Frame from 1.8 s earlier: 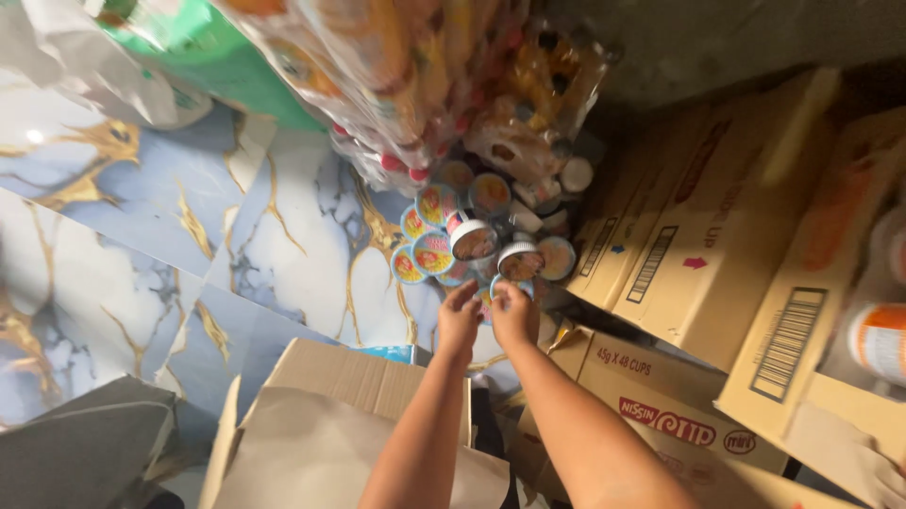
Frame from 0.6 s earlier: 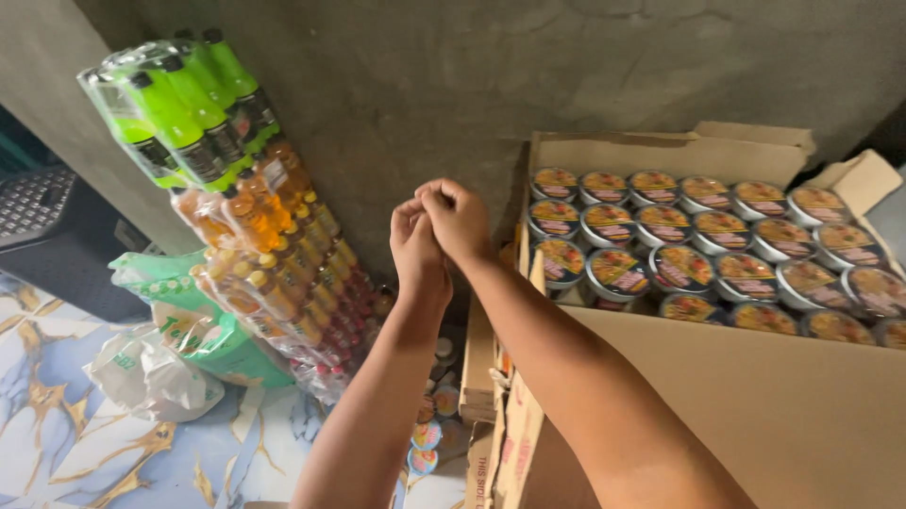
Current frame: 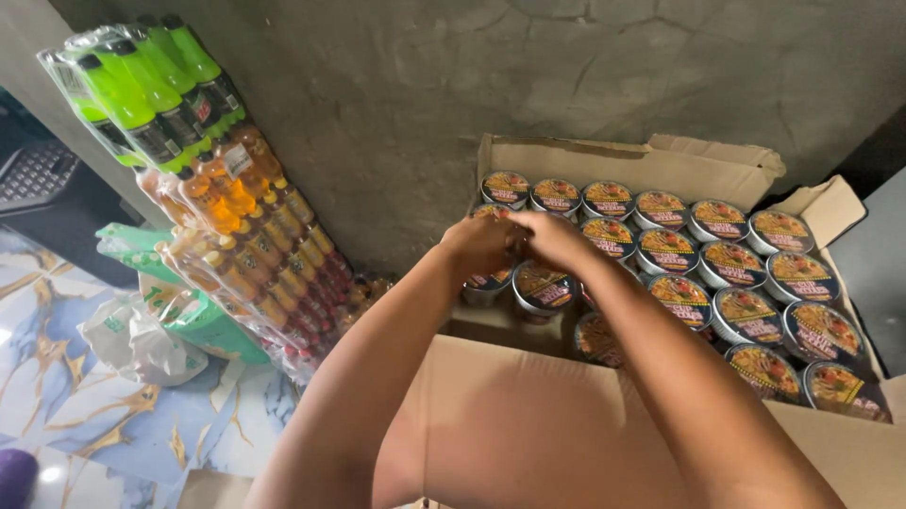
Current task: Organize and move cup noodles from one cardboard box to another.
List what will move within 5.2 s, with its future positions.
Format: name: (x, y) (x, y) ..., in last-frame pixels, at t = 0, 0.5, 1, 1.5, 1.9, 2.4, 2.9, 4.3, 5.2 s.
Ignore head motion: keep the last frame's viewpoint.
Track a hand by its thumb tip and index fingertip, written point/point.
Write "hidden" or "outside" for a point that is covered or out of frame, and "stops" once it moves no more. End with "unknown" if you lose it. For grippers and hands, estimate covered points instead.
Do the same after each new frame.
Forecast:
beige paper liner sheet: (215, 492) (215, 492) (215, 492) (215, 492) (215, 492) (215, 492) (215, 492) outside (222, 459)
dark-lidded noodle cup: (484, 280) (494, 256) (494, 232) (377, 172) (237, 316) (307, 400) (342, 369) hidden hidden
dark-lidded noodle cup: (544, 287) (525, 269) (533, 253) (451, 201) (280, 301) (351, 370) (389, 366) hidden hidden
left hand: (522, 242)/(523, 234) (482, 293)/(485, 228) (489, 272)/(483, 206) (413, 203)/(370, 144) (279, 326)/(240, 307) (332, 407)/(302, 399) (364, 379)/(341, 369) (258, 496)/(243, 483) outside
right hand: (514, 229)/(509, 226) (518, 244)/(539, 231) (518, 233)/(555, 219) (464, 219)/(479, 150) (315, 328)/(288, 275) (363, 398)/(347, 359) (388, 385)/(389, 345) (277, 495)/(276, 471) (309, 398)/(311, 386)

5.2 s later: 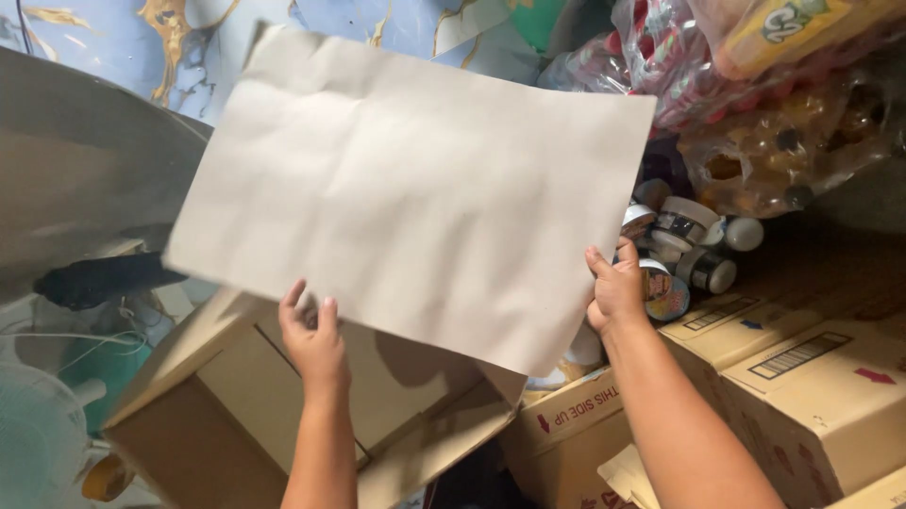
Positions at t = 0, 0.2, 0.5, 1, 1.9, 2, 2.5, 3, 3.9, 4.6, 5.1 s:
beige paper liner sheet: (418, 198) (436, 168) (466, 124) (433, 184) stops
left hand: (328, 298)/(301, 282) (375, 228)/(358, 205) (456, 187)/(431, 162) (491, 236)/(464, 193) (720, 250)/(720, 195) outside outside outside outside outside outside
right hand: (587, 248)/(598, 234) (573, 236)/(588, 226) (534, 206)/(549, 193) (539, 227)/(544, 217) (663, 196)/(648, 187) (837, 160)/(824, 139) unknown

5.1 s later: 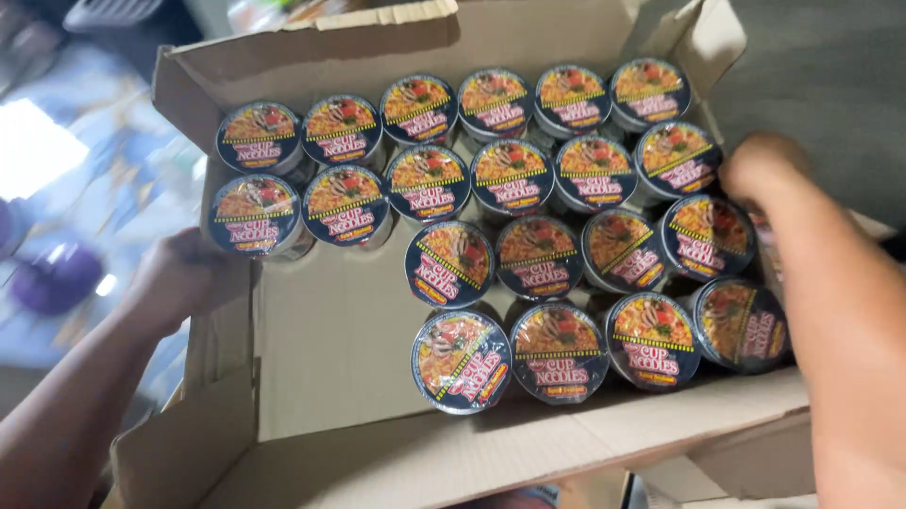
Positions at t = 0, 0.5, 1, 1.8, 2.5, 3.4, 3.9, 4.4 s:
open cardboard box of dark-lidded cup noodles: (467, 247) (267, 380) (270, 419) (271, 394) (224, 382) stops
dark-lidded noodle cup: (449, 263) (449, 263) (449, 263) (449, 263) (239, 406) (198, 327) (356, 227) (367, 269)
dark-lidded noodle cup: (538, 257) (538, 257) (538, 257) (538, 257) (292, 382) (307, 337) (440, 254) (431, 296)
left hand: (218, 265)/(221, 257) outside outside (138, 480)/(130, 486) (267, 410)/(235, 404) (249, 355)/(206, 331) (389, 250)/(365, 230) (396, 287)/(376, 287)
right hand: (734, 177)/(748, 168) (443, 242)/(448, 230) (383, 283)/(399, 286) (383, 288)/(392, 286) (278, 411)/(265, 367) (269, 355)/(254, 308) (406, 251)/(433, 236) (416, 288)/(446, 285)

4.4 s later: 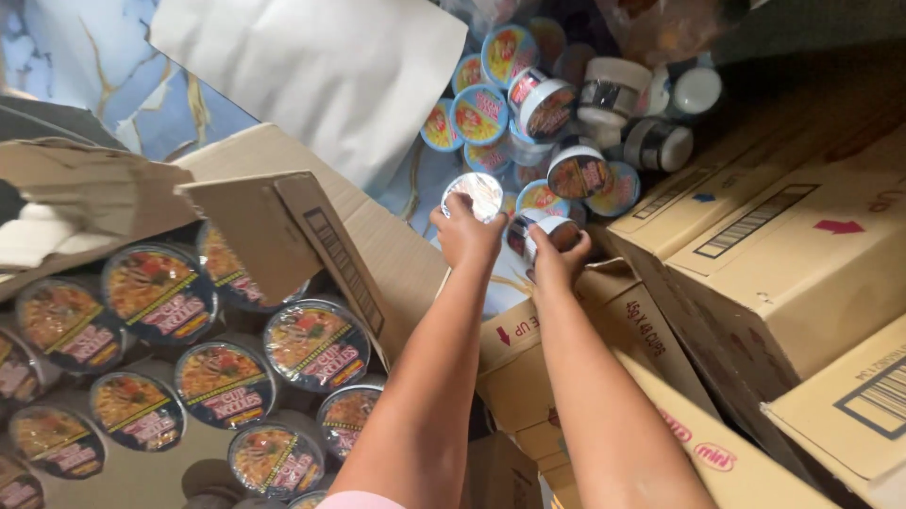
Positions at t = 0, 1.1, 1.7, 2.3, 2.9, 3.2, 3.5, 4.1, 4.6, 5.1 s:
dark-lidded noodle cup: (473, 199) (383, 176) stops
dark-lidded noodle cup: (458, 393) (458, 393) (367, 406) (363, 407) (367, 383) (545, 191) (486, 176) (439, 165) (416, 144) hidden
dark-lidded noodle cup: (275, 458) (275, 458) (246, 402) (238, 406) (429, 333) (592, 163) (517, 184) (487, 167) (483, 158) hidden
left hand: (503, 218)/(464, 200) (546, 212)/(545, 189) outside/(241, 442) (219, 449)/(225, 429) (126, 470)/(119, 447) (472, 178)/(466, 155) (443, 124)/(443, 126) (410, 157)/(405, 160) (453, 163)/(439, 153) (421, 135)/(431, 109)
right hand: (534, 226)/(581, 228) (546, 203)/(531, 186) (268, 441)/(235, 383) (260, 414)/(266, 397) (489, 394)/(515, 378) (618, 200)/(642, 201) (520, 200)/(534, 200) (471, 181)/(480, 178) (481, 181)/(483, 176) (445, 172)/(441, 152)

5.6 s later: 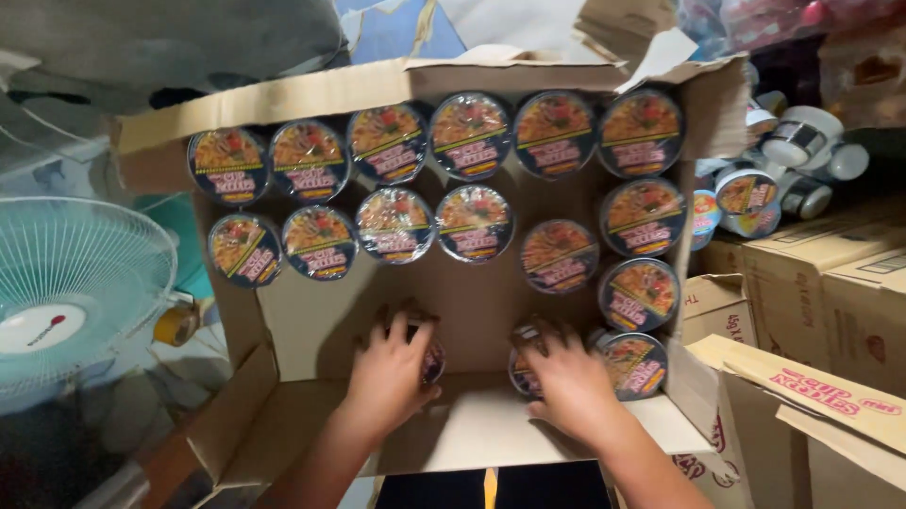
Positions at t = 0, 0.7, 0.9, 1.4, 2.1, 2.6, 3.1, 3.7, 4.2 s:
dark-lidded noodle cup: (418, 353) (455, 327) (455, 325) (592, 278) (643, 168) (607, 180) (596, 174) (657, 165) (657, 165)
dark-lidded noodle cup: (534, 361) (504, 353) (503, 342) (757, 281) (717, 209) (686, 186) (666, 187) (684, 179) (684, 179)
dark-lidded noodle cup: (559, 256) (559, 256) (559, 256) (559, 256) (559, 256) (559, 256) (559, 256) (559, 256) (520, 299)
left hand: (437, 389)/(435, 321) (459, 371)/(454, 295) (460, 365)/(453, 291) (620, 344)/(628, 242) (680, 189)/(637, 146) (633, 196)/(601, 167) (603, 195)/(595, 175) (787, 186)/(790, 165) (521, 320)/(523, 269)
right hand: (531, 410)/(511, 334) (497, 387)/(491, 323) (500, 383)/(489, 312) (703, 338)/(821, 231) (696, 199)/(743, 191) (646, 193)/(710, 170) (644, 208)/(697, 204) (711, 209)/(713, 203) (615, 275)/(668, 229)

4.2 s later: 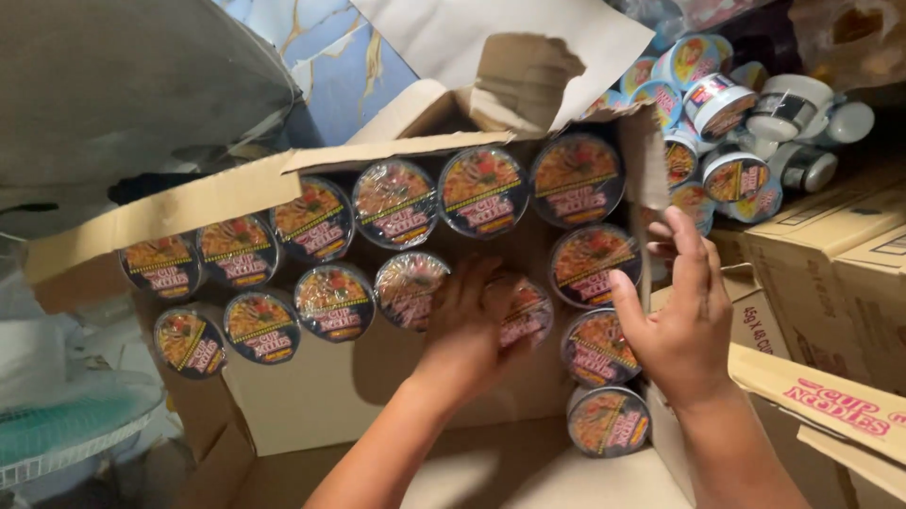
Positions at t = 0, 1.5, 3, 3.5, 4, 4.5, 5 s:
dark-lidded noodle cup: (413, 290) (601, 290) (719, 127) (768, 120) stops
dark-lidded noodle cup: (518, 311) (784, 305) (808, 169) (844, 156) stops
dark-lidded noodle cup: (600, 346) (600, 346) (600, 346) (600, 346) (600, 346) (611, 342) (619, 356)
left hand: (526, 330)/(519, 278) (633, 356)/(617, 237) (705, 182)/(711, 133) (794, 150)/(793, 120) (654, 314)/(679, 277) (581, 317)/(616, 274) (562, 340)/(573, 323)
right hand: (616, 273)/(664, 218) (672, 381)/(740, 257) (736, 190)/(770, 192) (783, 153)/(805, 137) (669, 302)/(682, 280) (601, 386)/(603, 325) (595, 394)/(606, 318)

